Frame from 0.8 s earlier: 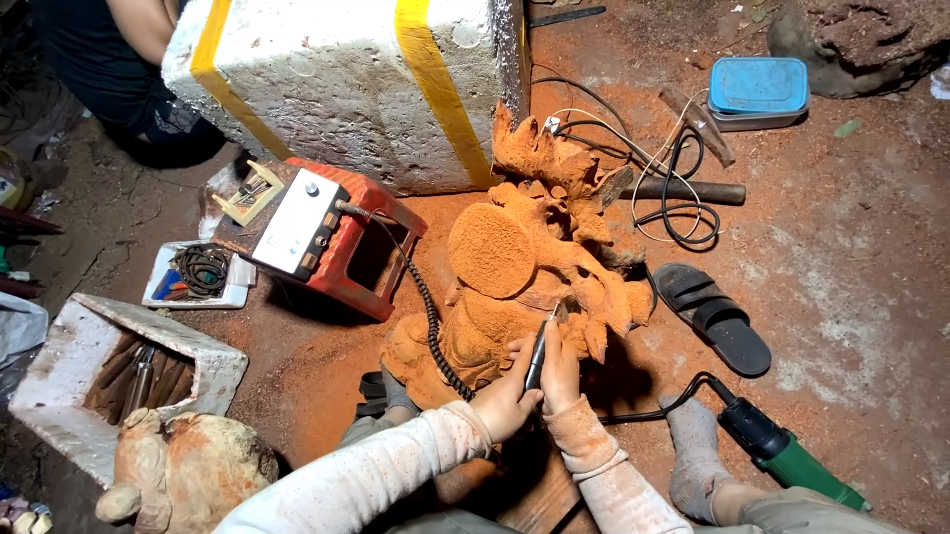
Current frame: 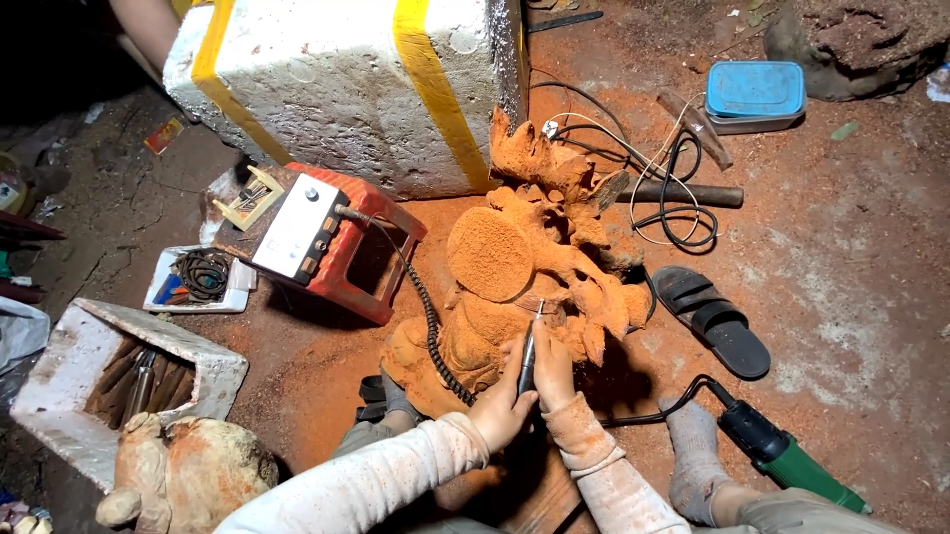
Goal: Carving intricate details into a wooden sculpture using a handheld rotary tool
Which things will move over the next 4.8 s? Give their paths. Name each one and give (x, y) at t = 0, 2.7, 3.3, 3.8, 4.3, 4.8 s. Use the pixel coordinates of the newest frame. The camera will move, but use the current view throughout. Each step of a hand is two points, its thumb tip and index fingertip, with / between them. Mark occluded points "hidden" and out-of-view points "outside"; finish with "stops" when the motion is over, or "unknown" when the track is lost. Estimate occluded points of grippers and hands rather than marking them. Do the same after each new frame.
black rotary carving handpiece: (527, 360) hidden (449, 420) (508, 414) (532, 389) (537, 393)
right hand: (538, 323)/(513, 342) (553, 383)/(560, 369) (506, 434)/(492, 419) (513, 406)/(502, 410) (537, 374)/(518, 387) (543, 376)/(523, 384)

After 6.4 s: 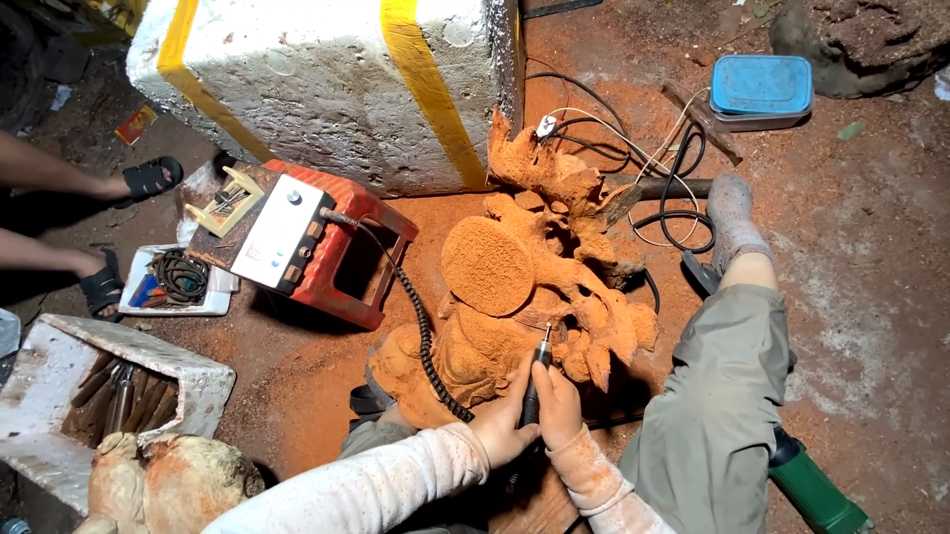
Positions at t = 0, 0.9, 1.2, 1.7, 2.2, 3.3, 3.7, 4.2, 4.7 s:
black rotary carving handpiece: (534, 384) (535, 379) (527, 379) (532, 377) (516, 375) (508, 381) (502, 380) (503, 379) (511, 384)
left hand: (532, 428)/(526, 352) (533, 423)/(529, 344) (529, 423)/(517, 349) (533, 420)/(525, 342) (518, 418)/(506, 342) (514, 423)/(495, 348) (509, 422)/(492, 346) (508, 421)/(493, 344) (512, 427)/(502, 349)
right hand: (537, 368)/(518, 378) (542, 359)/(518, 370) (530, 359)/(509, 372) (540, 356)/(516, 368) (517, 356)/(500, 370) (508, 361)/(494, 376) (503, 359)/(494, 379) (505, 358)/(496, 376) (514, 363)/(496, 374)

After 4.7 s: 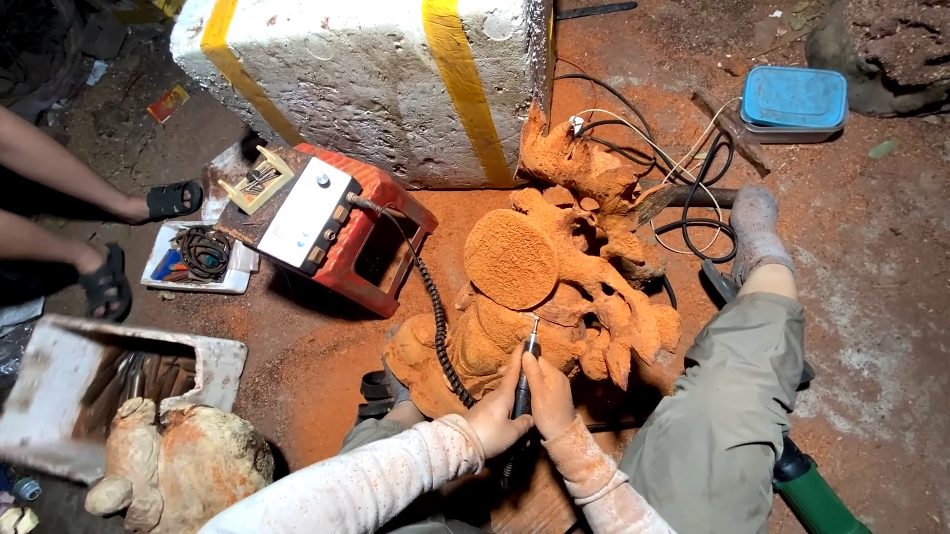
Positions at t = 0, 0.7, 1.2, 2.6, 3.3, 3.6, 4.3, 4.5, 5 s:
black rotary carving handpiece: (525, 378) (553, 380) (551, 376) (550, 370) (544, 370) (541, 367) (548, 363) (546, 358) (540, 346)
left hand: (524, 420)/(518, 343) (542, 421)/(549, 350) (542, 420)/(543, 346) (537, 412)/(551, 339) (548, 414)/(552, 340) (548, 412)/(547, 339) (553, 402)/(550, 335) (552, 392)/(550, 332) (540, 377)/(542, 326)
right hand: (529, 358)/(510, 367) (566, 358)/(531, 366) (563, 356)/(529, 364) (565, 351)/(538, 357) (553, 344)/(534, 368) (546, 342)/(529, 370) (558, 325)/(537, 348) (550, 322)/(536, 334) (553, 314)/(554, 319)

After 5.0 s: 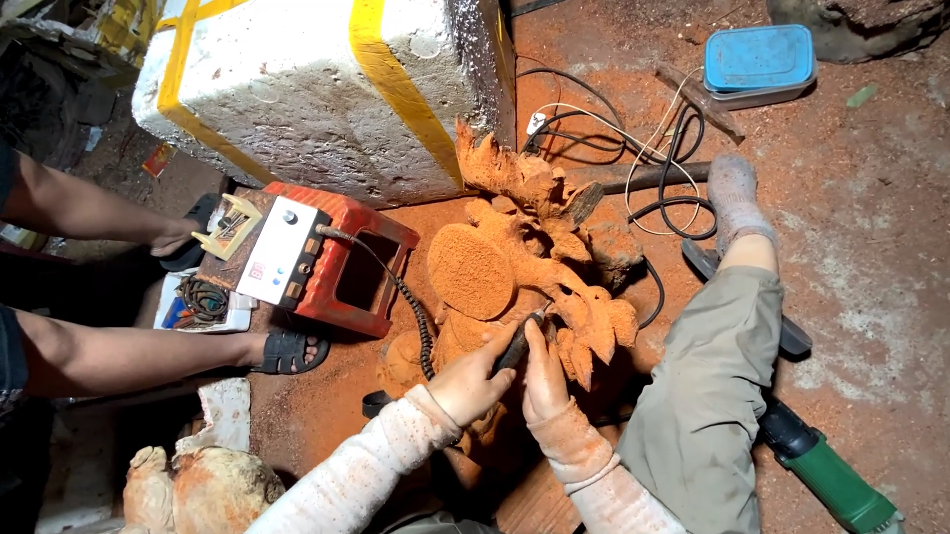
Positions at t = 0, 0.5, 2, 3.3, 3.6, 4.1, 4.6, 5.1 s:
black rotary carving handpiece: (517, 346) (507, 347) (482, 355) (472, 351) (468, 348) (484, 351) (483, 348) (486, 358)
left hand: (517, 377)/(518, 325) (498, 375)/(511, 327) (469, 382)/(486, 329) (456, 378)/(471, 335) (454, 378)/(466, 326) (467, 378)/(481, 341) (470, 373)/(477, 337) (472, 392)/(484, 336)
right hand: (523, 312)/(534, 315) (526, 321)/(500, 318) (502, 333)/(475, 333) (494, 325)/(464, 321) (486, 322)/(452, 324) (508, 325)/(467, 330) (503, 321)/(468, 326) (506, 329)/(465, 347)

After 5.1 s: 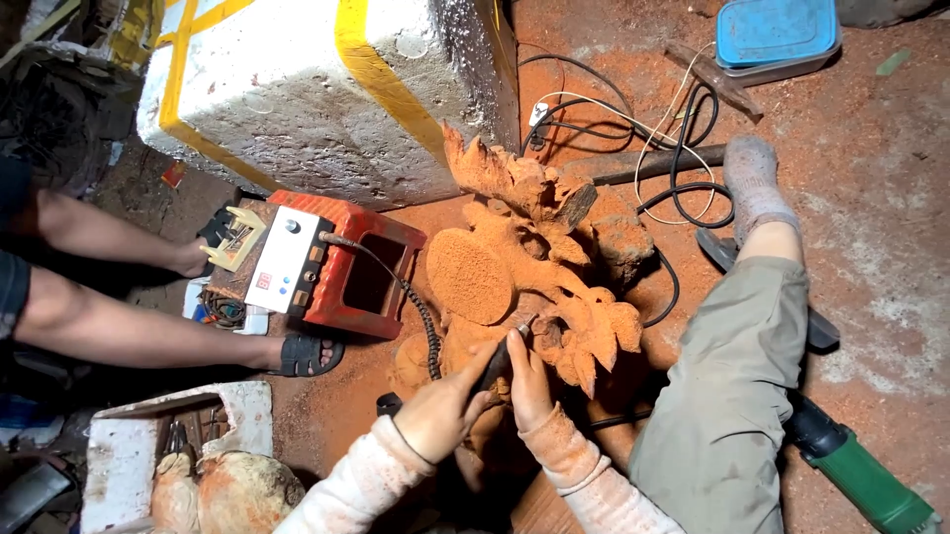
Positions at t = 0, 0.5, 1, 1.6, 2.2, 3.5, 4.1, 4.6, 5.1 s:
black rotary carving handpiece: (496, 363) (497, 371) (500, 368) (529, 366) (534, 360) (529, 365) (524, 371) (526, 383) (529, 382)
left hand: (482, 399)/(493, 342) (493, 408)/(489, 351) (495, 405)/(489, 351) (518, 399)/(522, 345) (525, 391)/(526, 337) (518, 398)/(517, 343) (514, 405)/(514, 350) (522, 419)/(514, 360) (523, 428)/(515, 363)
right hand: (515, 334)/(475, 352) (512, 336)/(479, 359) (512, 335)/(480, 359) (548, 336)/(507, 355) (558, 331)/(510, 348) (550, 335)/(505, 355) (543, 342)/(502, 360) (536, 349)/(505, 367) (537, 347)/(508, 367)

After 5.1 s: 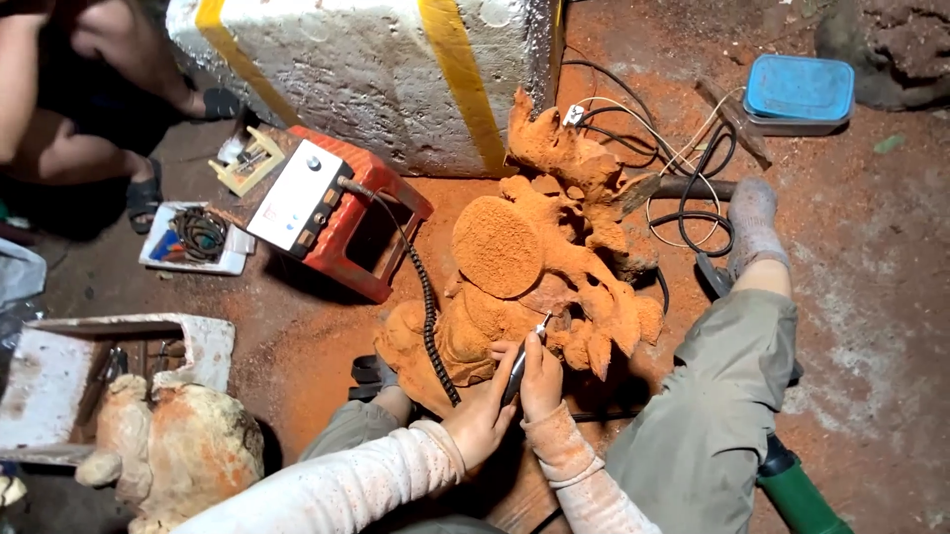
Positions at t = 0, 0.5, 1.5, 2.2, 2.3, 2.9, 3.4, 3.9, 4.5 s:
left hand: (507, 411)/(509, 347) (501, 411)/(503, 346) (501, 410)/(507, 344) (509, 404)/(522, 340) (511, 403)/(527, 340) (508, 406)/(512, 335) (513, 393)/(513, 323) (516, 394)/(518, 326) (516, 406)/(519, 328)
right hand: (534, 336)/(499, 351) (527, 334)/(494, 350) (531, 332)/(500, 354) (545, 332)/(512, 349) (549, 333)/(515, 348) (526, 332)/(497, 352) (528, 316)/(498, 339) (537, 316)/(503, 336) (534, 327)/(505, 348)

